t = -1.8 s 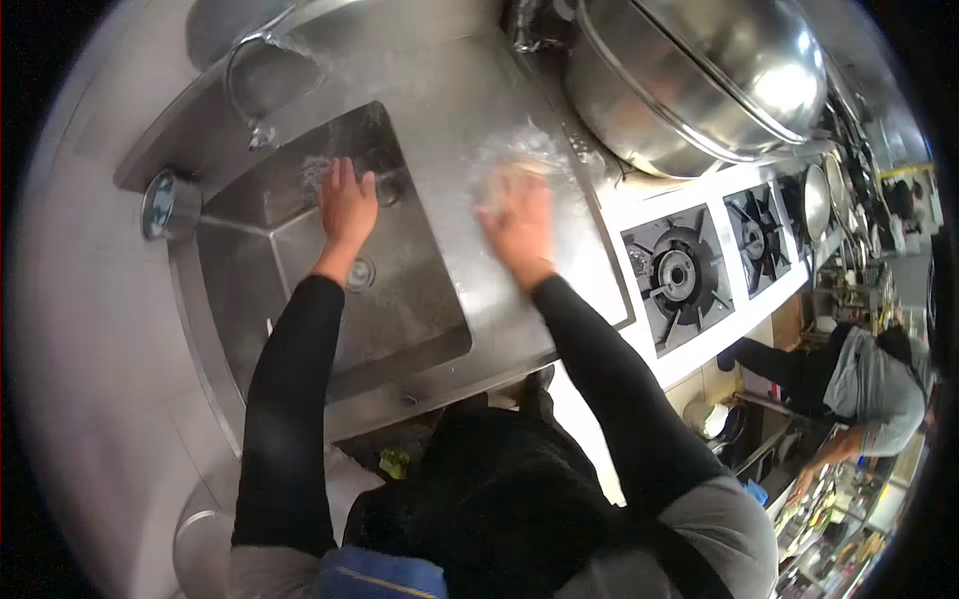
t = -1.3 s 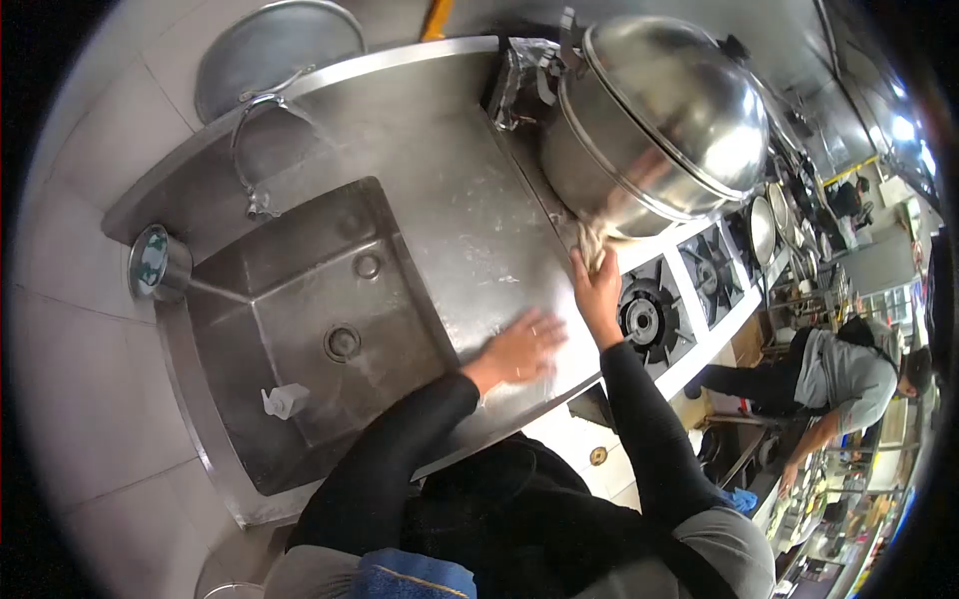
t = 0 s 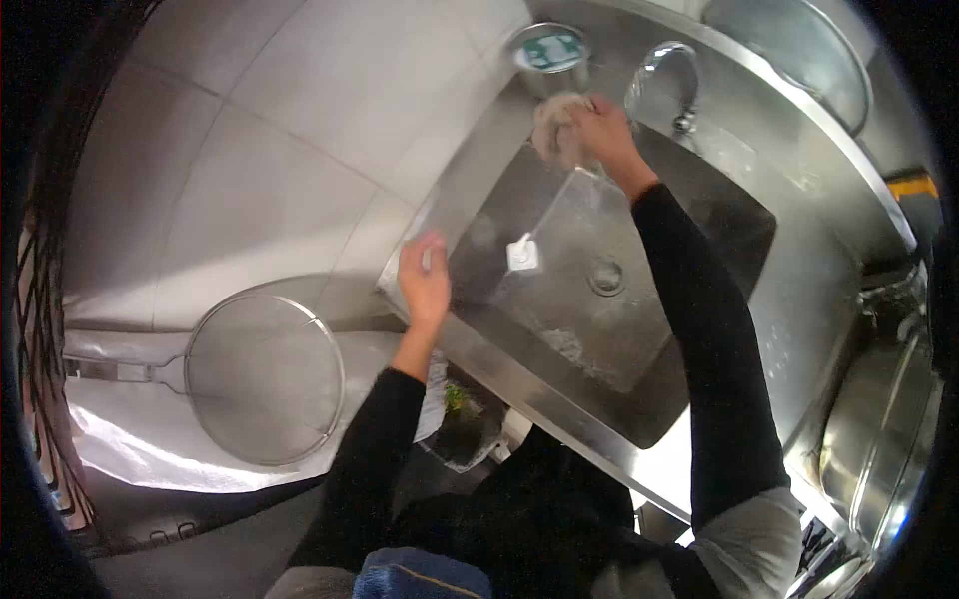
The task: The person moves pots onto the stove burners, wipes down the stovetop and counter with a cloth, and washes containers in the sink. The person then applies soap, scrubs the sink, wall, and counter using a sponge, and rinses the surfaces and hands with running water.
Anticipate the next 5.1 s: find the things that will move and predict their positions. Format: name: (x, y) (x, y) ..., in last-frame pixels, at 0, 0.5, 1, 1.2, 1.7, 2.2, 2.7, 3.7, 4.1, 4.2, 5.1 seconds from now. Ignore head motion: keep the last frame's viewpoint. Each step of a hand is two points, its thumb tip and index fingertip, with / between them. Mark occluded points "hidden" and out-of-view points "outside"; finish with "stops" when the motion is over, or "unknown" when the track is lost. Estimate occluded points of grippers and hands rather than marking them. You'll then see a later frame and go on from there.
beige cleaning cloth: (559, 127) (409, 258) (515, 391) (584, 430) (765, 487) (703, 480) (747, 474) (463, 295) (493, 317) (460, 272) (573, 345)
left hand: (438, 243)/(436, 234) (365, 316)/(387, 298) (445, 351)/(428, 335) (495, 404)/(468, 381) (693, 516)/(724, 503) (617, 368)/(608, 335) (672, 518)/(701, 499) (453, 246)/(454, 223) (441, 245)/(446, 226) (431, 246)/(438, 230) (438, 241)/(440, 227)
right hand: (573, 109)/(569, 110) (371, 289)/(385, 270) (532, 425)/(533, 401) (607, 448)/(607, 428) (763, 505)/(768, 485) (642, 503)/(681, 479) (771, 498)/(785, 464) (470, 310)/(463, 300) (487, 321)/(483, 321) (462, 272)/(463, 270) (578, 353)/(583, 346)

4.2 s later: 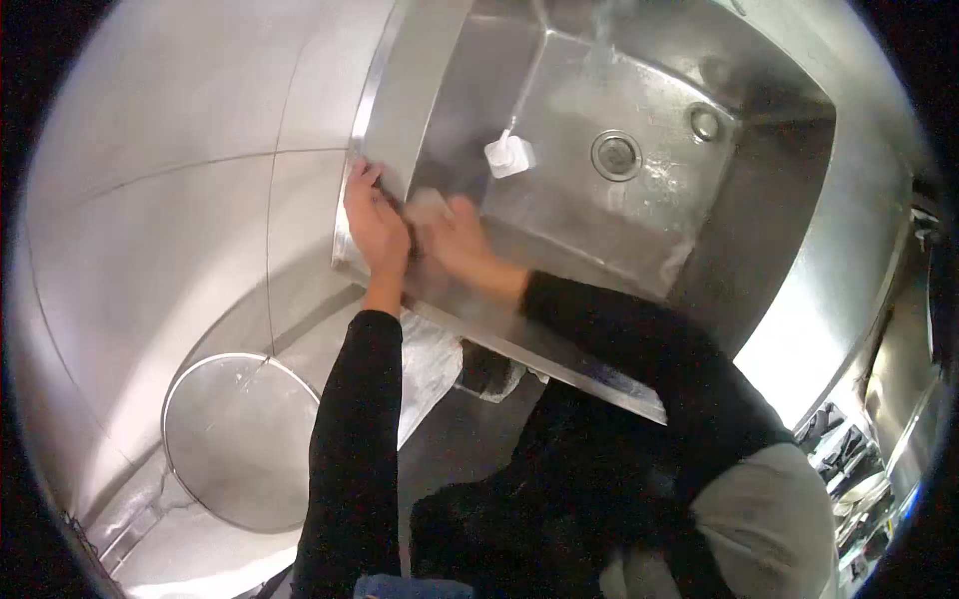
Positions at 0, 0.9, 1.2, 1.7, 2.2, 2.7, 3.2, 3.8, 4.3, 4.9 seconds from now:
beige cleaning cloth: (427, 211) (590, 245) (663, 147) (703, 170) (704, 316) (596, 201) (660, 156) (553, 96) (621, 89) outside
left hand: (376, 193)/(379, 168) (383, 184)/(380, 164) (384, 184)/(381, 165) (386, 180)/(381, 162) (382, 183)/(378, 166) (384, 178)/(379, 160) (380, 178)/(377, 161) (384, 176)/(380, 157) (382, 184)/(375, 165) (686, 13)/outside
right hand: (430, 213)/(432, 206) (598, 254)/(603, 244) (649, 152)/(653, 145) (713, 161)/(701, 144) (700, 334)/(702, 316) (590, 214)/(583, 194) (649, 155)/(657, 148) (568, 115)/(570, 107) (609, 84)/(602, 75) outside

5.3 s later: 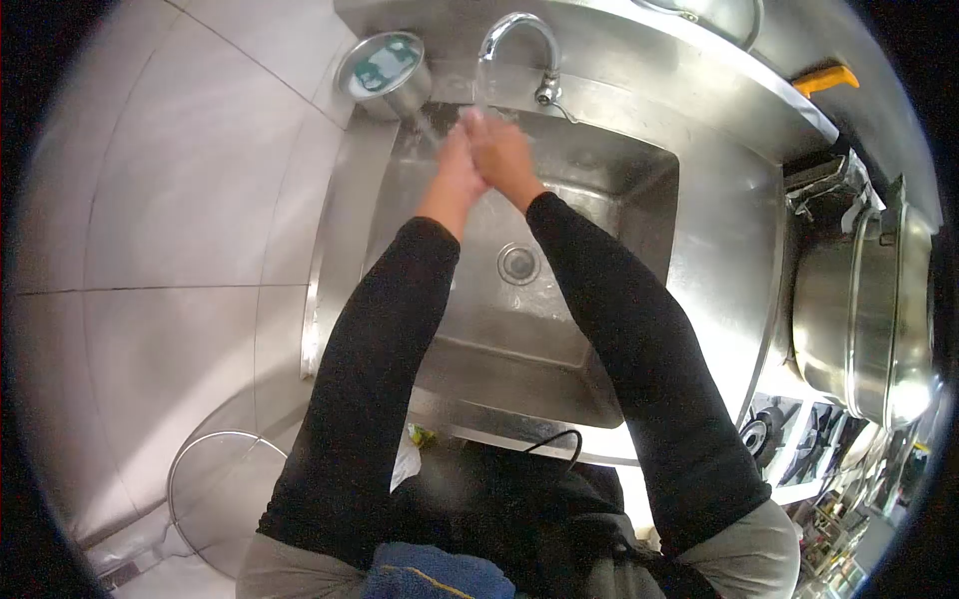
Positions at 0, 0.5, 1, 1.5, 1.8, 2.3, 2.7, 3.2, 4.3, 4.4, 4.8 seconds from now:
beige cleaning cloth: (478, 144) (617, 217) (648, 242) (645, 244) (645, 244) (643, 247) (646, 248) (648, 249) (516, 131) (506, 133) (520, 153)
white pump soap bottle: (434, 280) (434, 280) (434, 280) (434, 280) (434, 280) (434, 280) (445, 262) (455, 31) (455, 43) stops
round metal drain strainer: (574, 218) (574, 218) (550, 244) (530, 267) (535, 270) (519, 263) stops
left hand: (468, 112)/(491, 113) (534, 175)/(527, 172) (581, 228)/(591, 211) (515, 254)/(512, 260) (529, 277)/(519, 289) (469, 299)/(462, 306) (451, 271)/(423, 249) (480, 44)/(432, 14) (519, 105)/(542, 118) (500, 112)/(528, 112) (498, 124)/(526, 132)
right hand: (462, 129)/(470, 128) (635, 184)/(630, 177) (637, 250)/(644, 238) (635, 249)/(642, 240) (635, 248)/(641, 239) (637, 247)/(640, 237) (636, 248)/(642, 239) (640, 248)/(645, 240) (517, 120)/(526, 114) (503, 135)/(509, 129) (538, 200)/(529, 167)

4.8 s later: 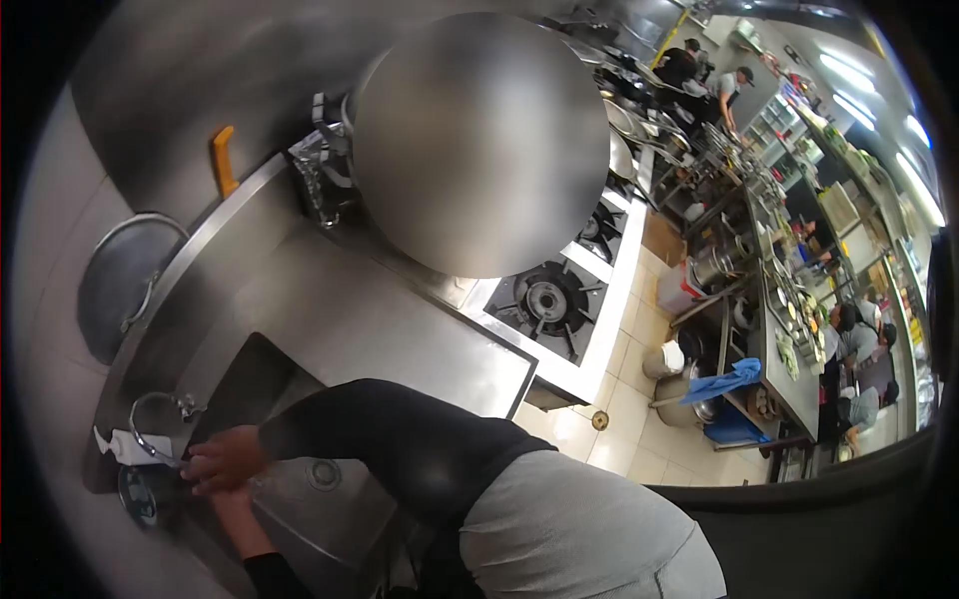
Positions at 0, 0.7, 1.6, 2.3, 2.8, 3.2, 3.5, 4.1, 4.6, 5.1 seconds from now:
beige cleaning cloth: (207, 469) (297, 484) hidden (136, 585) outside outside (383, 573) (488, 360) (240, 301) (332, 323)
left hand: (193, 461)/(204, 444) (284, 473)/(269, 461) (376, 570)/(375, 575) (372, 574)/(373, 580) (373, 572)/(374, 578) (390, 583)/(390, 586) outside (407, 373)/(375, 348) (315, 547)/(308, 550) (168, 475)/(172, 466)
right hand: (225, 487)/(202, 487) (307, 500)/(296, 495) unknown

